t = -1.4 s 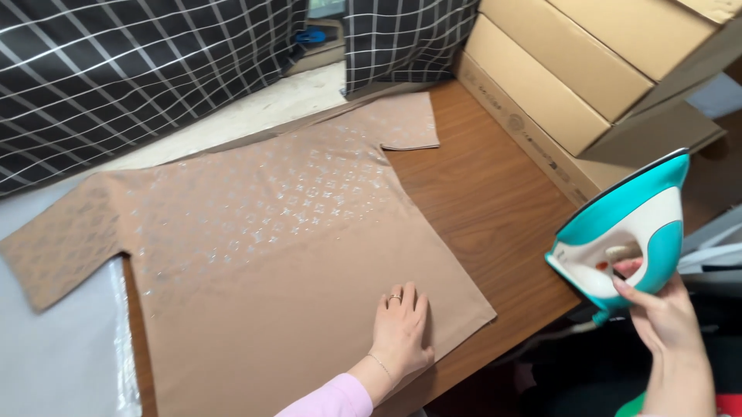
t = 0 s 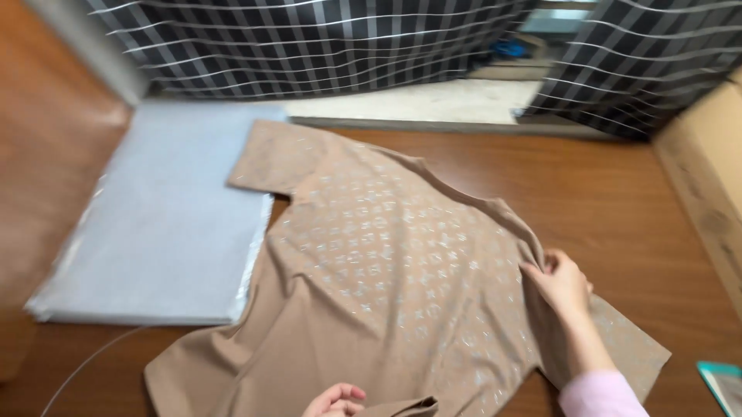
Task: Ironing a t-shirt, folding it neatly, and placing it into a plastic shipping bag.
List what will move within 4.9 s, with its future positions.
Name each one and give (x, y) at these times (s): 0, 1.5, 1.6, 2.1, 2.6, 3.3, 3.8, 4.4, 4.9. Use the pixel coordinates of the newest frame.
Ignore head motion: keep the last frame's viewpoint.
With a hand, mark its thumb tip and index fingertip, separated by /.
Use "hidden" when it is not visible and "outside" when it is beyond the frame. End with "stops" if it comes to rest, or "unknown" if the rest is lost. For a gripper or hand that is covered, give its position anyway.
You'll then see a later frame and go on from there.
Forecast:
beige t-shirt with silver pattern: (383, 295) outside outside outside outside (440, 182) (426, 187) (426, 208) (439, 174)
left hand: (346, 408)/(361, 393) outside outside outside outside/(201, 397) (293, 92)/(290, 103) (285, 133)/(279, 141) (223, 165)/(214, 169) (330, 101)/(322, 98)
right hand: (523, 267)/(538, 259) (348, 367)/(346, 340) (354, 364)/(355, 346) (499, 378)/(482, 373) outside (556, 91)/(568, 101) (549, 140)/(568, 141) (541, 147)/(547, 133) (451, 197)/(455, 180)

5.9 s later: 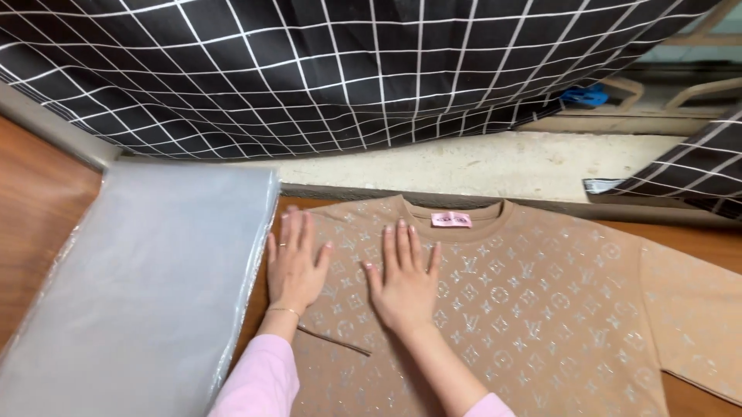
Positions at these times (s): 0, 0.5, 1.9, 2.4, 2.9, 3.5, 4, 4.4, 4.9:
beige t-shirt with silver pattern: (464, 336) (464, 336) (440, 344) (446, 335) (453, 345) (453, 345) (463, 360) outside outside
left hand: (330, 244)/(311, 212) (369, 314)/(353, 276) (526, 276)/(511, 273) (521, 284)/(496, 261) (565, 319)/(523, 253) (418, 257)/(406, 236) (308, 209)/(305, 212) outside (275, 415)/(266, 392)
right hand: (363, 262)/(386, 228) (737, 339)/outside (598, 268)/(613, 243) (561, 253)/(577, 226) (585, 250)/(604, 223) (635, 281)/(664, 252) (651, 243)/(659, 238) outside outside

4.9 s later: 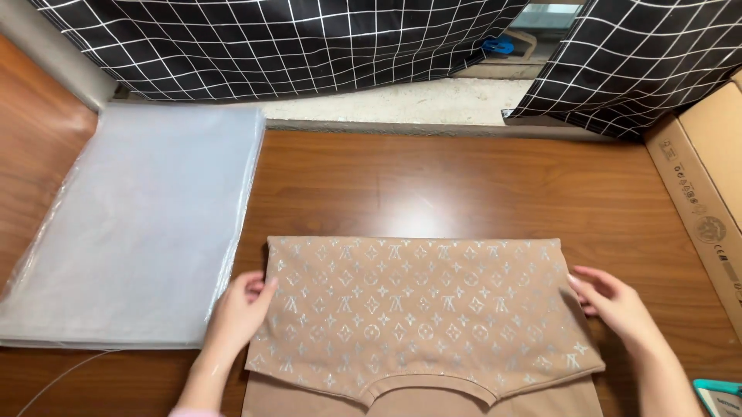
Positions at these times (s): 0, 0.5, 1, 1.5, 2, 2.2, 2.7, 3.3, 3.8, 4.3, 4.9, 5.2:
beige t-shirt with silver pattern: (420, 330) (414, 327) (414, 327) (414, 327) (414, 327) (424, 337) (421, 266) (426, 310) (423, 310) stops
left hand: (274, 280)/(262, 276) (303, 255)/(284, 237) (349, 257)/(335, 224) (408, 323)/(398, 280) (302, 313)/(261, 286) (300, 267)/(255, 249) (274, 206)/(263, 201) (266, 370)/(273, 338) (270, 348)/(263, 332) (266, 353)/(257, 338) (411, 292)/(405, 256) (324, 283)/(300, 252)
right hand: (573, 284)/(573, 272) (521, 259)/(542, 237) (491, 253)/(500, 224) (407, 315)/(404, 281) (539, 310)/(568, 283) (544, 271)/(571, 258) (602, 211)/(606, 192) (614, 345)/(591, 309) (584, 332)/(593, 310) (577, 333)/(602, 316) (410, 277)/(412, 251) (529, 262)/(541, 237)

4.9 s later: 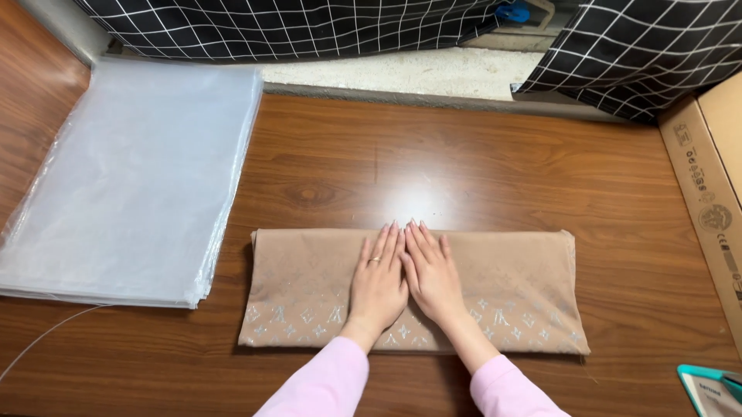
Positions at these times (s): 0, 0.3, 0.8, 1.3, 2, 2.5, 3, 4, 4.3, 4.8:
beige t-shirt with silver pattern: (413, 291) (413, 291) (413, 291) (413, 282) (427, 274) (411, 318) (408, 405) (444, 331) (447, 329) (433, 314)
left hand: (405, 271)/(402, 235) (318, 258)/(295, 226) (409, 315)/(401, 271) (312, 307)/(287, 270) outside/(321, 340) outside outside (435, 251)/(429, 258) (462, 319)/(450, 264) (420, 374)/(422, 310)
right hand: (405, 256)/(409, 230) (528, 247)/(543, 223) (406, 315)/(403, 281) (524, 292)/(530, 259) (328, 381)/(337, 328) outside outside (534, 296)/(522, 298) (513, 274)/(527, 257) (483, 279)/(492, 247)

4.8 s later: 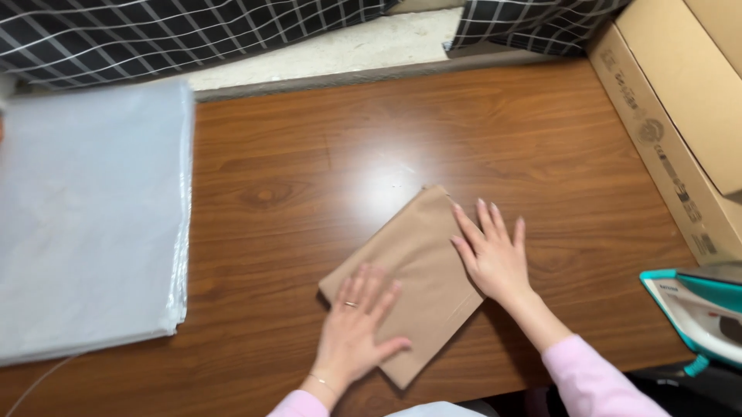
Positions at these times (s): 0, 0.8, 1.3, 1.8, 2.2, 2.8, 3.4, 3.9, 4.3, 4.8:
beige t-shirt with silver pattern: (412, 284) (402, 282) (397, 282) (403, 283) (413, 282) (518, 268) (516, 267) (511, 269) (499, 282) (437, 293)
clear plastic bag: hidden hidden hidden (71, 227) (69, 224) (259, 224) (266, 217) (262, 217) (265, 219) (266, 222)
left hand: (411, 343)/(400, 283) (374, 277)/(325, 242) (382, 337)/(343, 290) (173, 304)/(151, 300) (129, 289)/(138, 291) (356, 189)/(357, 187) (349, 304)/(342, 282) (329, 289)/(333, 265) (337, 290)/(333, 276) (330, 299)/(342, 258)
right hand: (453, 240)/(456, 207) (425, 227)/(427, 193) (420, 273)/(420, 234) (439, 259)/(470, 230) (447, 256)/(462, 250) (552, 255)/(566, 256) (550, 251)/(565, 252) (501, 258)/(501, 202) (474, 265)/(469, 227) (409, 252)/(429, 247)

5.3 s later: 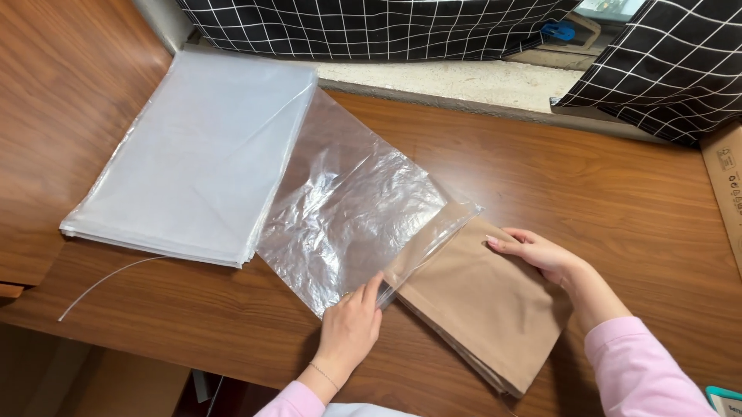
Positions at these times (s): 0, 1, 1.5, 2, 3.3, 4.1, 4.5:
beige t-shirt with silver pattern: (481, 295) (404, 272) (401, 250) (389, 218) (340, 155) stops
clear plastic bag: (345, 199) (339, 211) (339, 197) (350, 206) (374, 229) (376, 225) (369, 228)
left hand: (378, 308)/(381, 274) (388, 308)/(398, 295) (334, 325)/(340, 291) (368, 332)/(370, 307) (347, 384)/(366, 355) (313, 281)/(326, 237) (304, 277)/(316, 251)
right hand: (489, 243)/(483, 242) (442, 264)/(429, 247) (427, 227)/(409, 235) (418, 228)/(411, 223) (388, 231)/(392, 213) (464, 195)/(462, 168) (440, 208)/(420, 201)

